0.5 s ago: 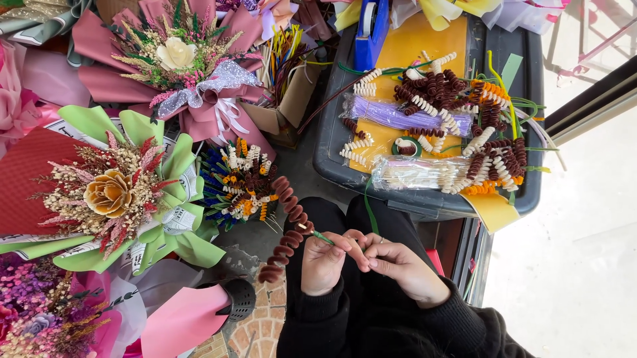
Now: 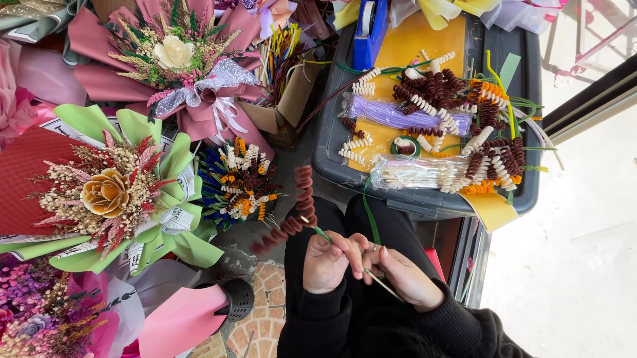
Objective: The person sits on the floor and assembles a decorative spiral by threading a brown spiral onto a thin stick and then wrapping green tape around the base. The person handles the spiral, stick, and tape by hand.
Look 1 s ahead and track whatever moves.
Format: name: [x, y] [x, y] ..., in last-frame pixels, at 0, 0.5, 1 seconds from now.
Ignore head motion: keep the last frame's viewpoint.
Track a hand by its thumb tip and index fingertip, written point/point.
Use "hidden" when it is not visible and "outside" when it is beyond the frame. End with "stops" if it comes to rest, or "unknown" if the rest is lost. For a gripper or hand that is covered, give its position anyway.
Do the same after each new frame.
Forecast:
brown spiral on thin stick: [304, 219] [304, 212] [311, 203]
left hand: [338, 248]/[347, 252] [337, 240]/[345, 239] [326, 219]/[332, 210]
right hand: [384, 248]/[366, 280] [363, 260]/[356, 264] [369, 239]/[357, 248]

